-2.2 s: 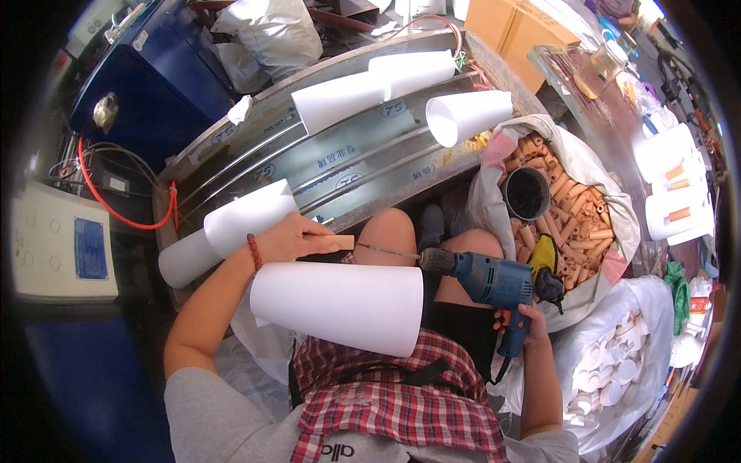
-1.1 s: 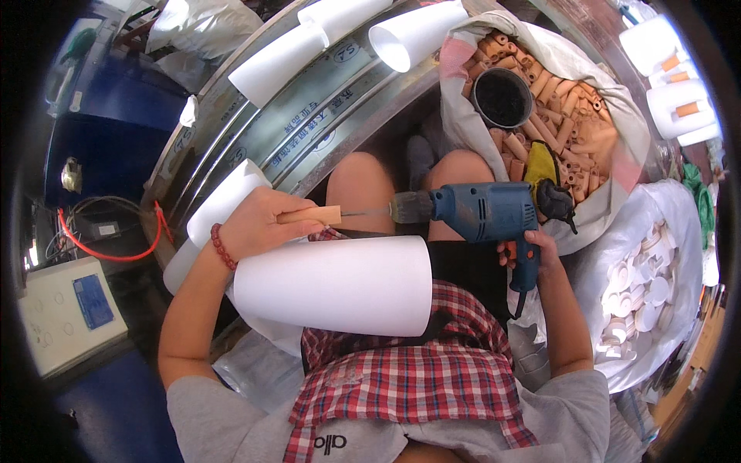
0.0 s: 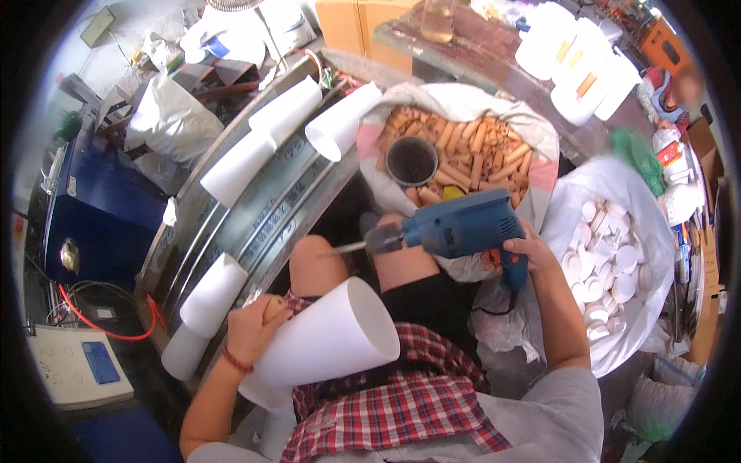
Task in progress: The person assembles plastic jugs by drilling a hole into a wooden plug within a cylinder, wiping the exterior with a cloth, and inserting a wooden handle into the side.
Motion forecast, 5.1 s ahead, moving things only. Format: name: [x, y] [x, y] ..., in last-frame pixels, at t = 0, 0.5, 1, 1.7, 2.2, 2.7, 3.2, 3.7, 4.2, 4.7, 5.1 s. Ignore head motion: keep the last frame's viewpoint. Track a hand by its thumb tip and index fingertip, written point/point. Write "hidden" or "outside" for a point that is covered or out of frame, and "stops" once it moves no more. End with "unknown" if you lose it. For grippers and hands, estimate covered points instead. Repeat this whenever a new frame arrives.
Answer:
blue electric drill: [465, 226] [483, 130] [476, 135] stops
white plastic jug with wooden handle: [324, 336] [358, 328] [344, 309] [599, 115] [577, 100] [470, 169] [358, 238] [347, 246] [340, 248] [333, 257] [333, 275]
white round lid: hidden hidden hidden hidden hidden hidden hidden [582, 264] [427, 199] [416, 219] [418, 244]
left hand: [295, 316]/[281, 304] [338, 345]/[305, 332] [269, 310]/[264, 270] [197, 313]/[201, 315] [187, 333]/[186, 334] [357, 251]/[387, 230] [272, 269]/[300, 247] [263, 274]/[290, 252] [255, 273]/[284, 248] [246, 275]/[275, 252] [251, 272]/[282, 257]
right hand: [507, 243]/[488, 225] [491, 144]/[481, 151] [312, 336]/[306, 310] [613, 110]/[605, 118] [584, 97]/[580, 102] [512, 228]/[487, 233] [565, 259]/[578, 249] [568, 268]/[595, 257] [420, 217]/[436, 174] [429, 253]/[436, 218] [440, 273]/[404, 214]

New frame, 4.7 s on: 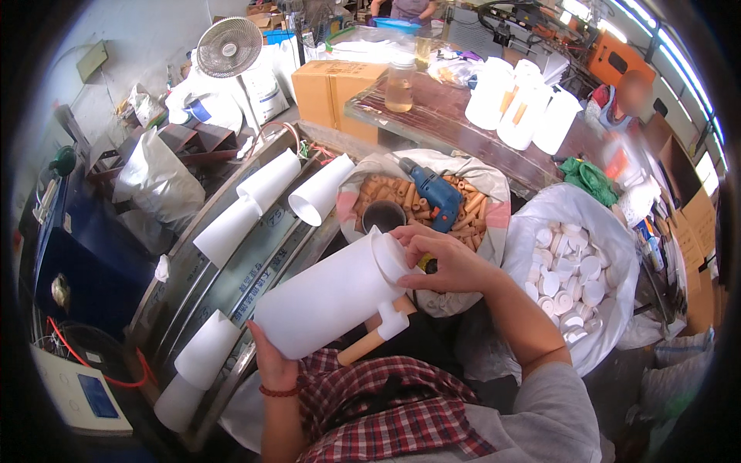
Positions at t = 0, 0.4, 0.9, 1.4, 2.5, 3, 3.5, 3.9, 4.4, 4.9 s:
white plastic jug with wooden handle: [330, 296] [331, 310] [319, 324] [299, 306] [312, 284] [353, 225] [513, 141] [550, 118] [536, 141] [536, 141]
white round lid: [394, 259] [398, 275] [382, 303] [368, 273] [397, 256] [428, 197] hidden hidden hidden hidden
left hand: [248, 321]/[273, 302] [252, 319]/[280, 307] [248, 314]/[278, 309] [231, 311]/[255, 299] [220, 320]/[236, 300] [245, 261]/[270, 244] [189, 349]/[190, 344] outside [286, 449]/[274, 452] [246, 457]/outside
right hand: [407, 284]/[409, 257] [418, 296]/[386, 252] [413, 312]/[377, 314] [390, 285]/[366, 231] [401, 279]/[394, 247] [407, 282]/[387, 272] [510, 137]/[511, 133] [534, 127]/[533, 127] [521, 178]/[516, 163] [370, 287]/[359, 273]

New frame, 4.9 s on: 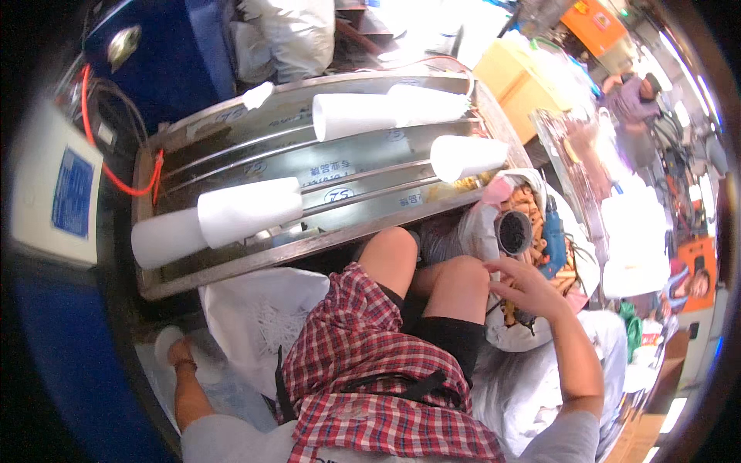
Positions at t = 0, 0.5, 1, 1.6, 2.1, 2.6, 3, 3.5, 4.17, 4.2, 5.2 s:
white plastic jug: [185, 353] [175, 346] [270, 332] [276, 337] [372, 171] [409, 168] stops
yellow and black cloth: [520, 313] [520, 313] [520, 313] [520, 313] [520, 313] [515, 301] [537, 304] [449, 277] [338, 185] [339, 185] [367, 189]
left hand: [189, 325]/[177, 326] [151, 377]/[164, 370] [205, 302]/[227, 306] [223, 311]/[248, 312] [288, 163]/[308, 163] [351, 145]/[359, 163] [328, 195]/[317, 189] [455, 265]/[459, 260] [349, 175]/[355, 179] [350, 175]/[355, 179] [364, 179]/[364, 177]
right hand: [495, 290]/[491, 268] [374, 342]/[360, 319] [304, 371]/[288, 335] [297, 377]/[278, 346] [480, 281]/[497, 255] [514, 320]/[525, 308] [550, 315]/[550, 306] [480, 285]/[482, 274] [403, 279]/[396, 279] stops

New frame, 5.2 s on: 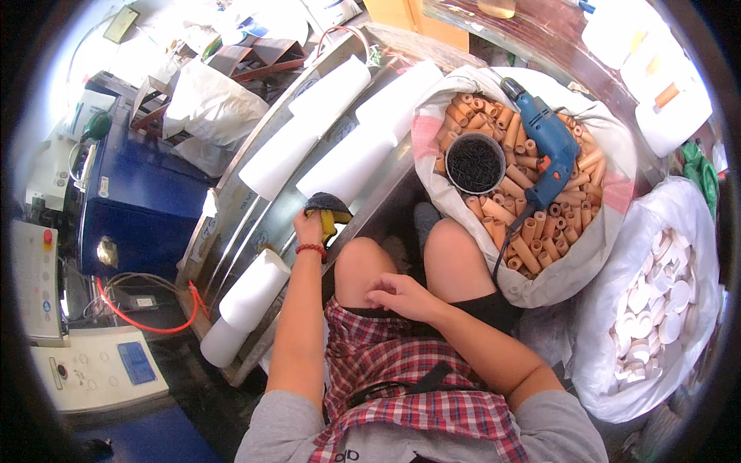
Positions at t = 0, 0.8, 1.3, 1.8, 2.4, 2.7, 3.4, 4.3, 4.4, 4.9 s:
white plastic jug: [255, 289] [255, 289] [248, 292] [214, 268] [219, 242] [222, 266] [216, 288] [207, 258] [216, 252] [367, 335]
yellow and black cloth: [328, 213] [368, 270] [371, 269] [375, 253] [192, 292] [209, 272] [203, 249] [254, 269] [265, 278] [558, 235]
left hand: [316, 209]/[318, 206] [373, 292]/[358, 257] [301, 265]/[292, 257] [227, 252]/[202, 241] [221, 286]/[205, 282] [228, 300]/[213, 298] [218, 309]/[212, 309] [214, 313]/[225, 281] [215, 312]/[227, 280] [298, 332]/[304, 322]
right hand: [371, 296]/[369, 296] [378, 258]/[361, 254] [393, 258]/[371, 256] [400, 227]/[371, 233] [190, 303]/[182, 292] [221, 280]/[203, 271] [211, 270]/[201, 260] [251, 292]/[254, 255] [258, 313]/[265, 264] [554, 234]/[563, 199]

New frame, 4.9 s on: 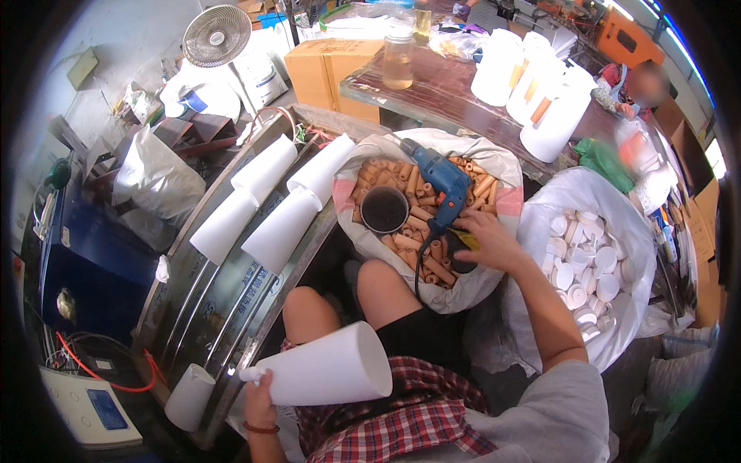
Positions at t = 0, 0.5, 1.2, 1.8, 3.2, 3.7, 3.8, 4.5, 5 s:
white plastic jug: [322, 367] [336, 351] [352, 345] [357, 347] [333, 359] [272, 284] [255, 251] [255, 259] [252, 268]
wooden handle: hidden hidden [298, 326] [301, 330] [295, 344] [282, 332] [280, 329] [266, 315] [255, 327]
white round lid: hidden hidden hidden hidden hidden hidden [605, 286] [417, 241] [256, 279]
left hand: [260, 369]/[263, 363] [282, 358]/[257, 343] [277, 348]/[262, 338] [286, 351]/[269, 339] [298, 361]/[286, 342] [235, 290]/[238, 295] [228, 280]/[235, 284] [251, 305]/[255, 302] [247, 319]/[250, 315]
right hand: [457, 245]/[458, 217] [428, 188]/[429, 185] [312, 332]/[306, 313] [309, 343]/[298, 327] [337, 334]/[331, 315] [600, 292]/[610, 284] [598, 295]/[609, 287] [435, 266]/[435, 203] [269, 305]/[249, 257]

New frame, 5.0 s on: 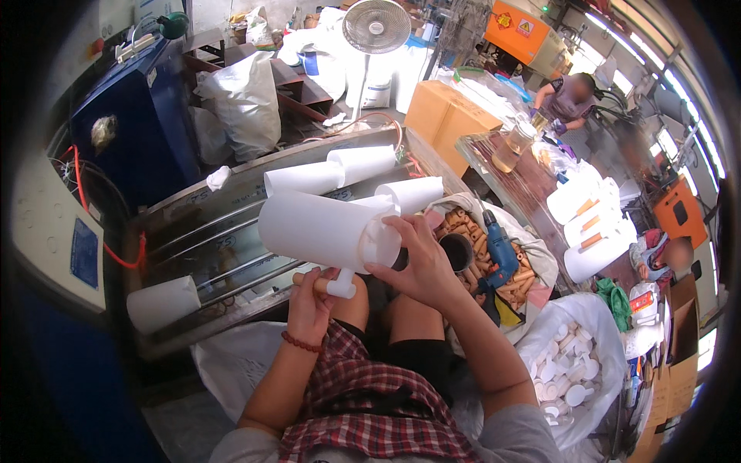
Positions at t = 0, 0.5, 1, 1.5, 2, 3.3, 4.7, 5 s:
blue electric drill: [500, 251] [500, 251] [500, 251] [500, 251] [500, 251] [504, 251] [440, 320] [443, 323]
white plastic jug: [328, 233] [328, 233] [314, 230] [301, 227] [284, 217] [356, 357] stops
wooden handle: [310, 281] [312, 284] [303, 282] [294, 284] [270, 277] [330, 325] stops
white round lid: [382, 242] [384, 244] [374, 240] [366, 251] [360, 257] hidden hidden hidden
left hand: [314, 270]/[318, 269] [315, 273]/[322, 270] [307, 271]/[315, 264] [295, 272]/[297, 269] [281, 267]/[276, 278] [453, 255]/[454, 250] [333, 276]/[337, 272] [337, 278]/[340, 270]
right hand: [376, 269]/[390, 222] [407, 229]/[417, 228] [410, 256]/[410, 227] [377, 262]/[384, 214] [359, 265]/[358, 250] [510, 260]/[496, 261] [459, 340]/[448, 337] [460, 342]/[448, 338]

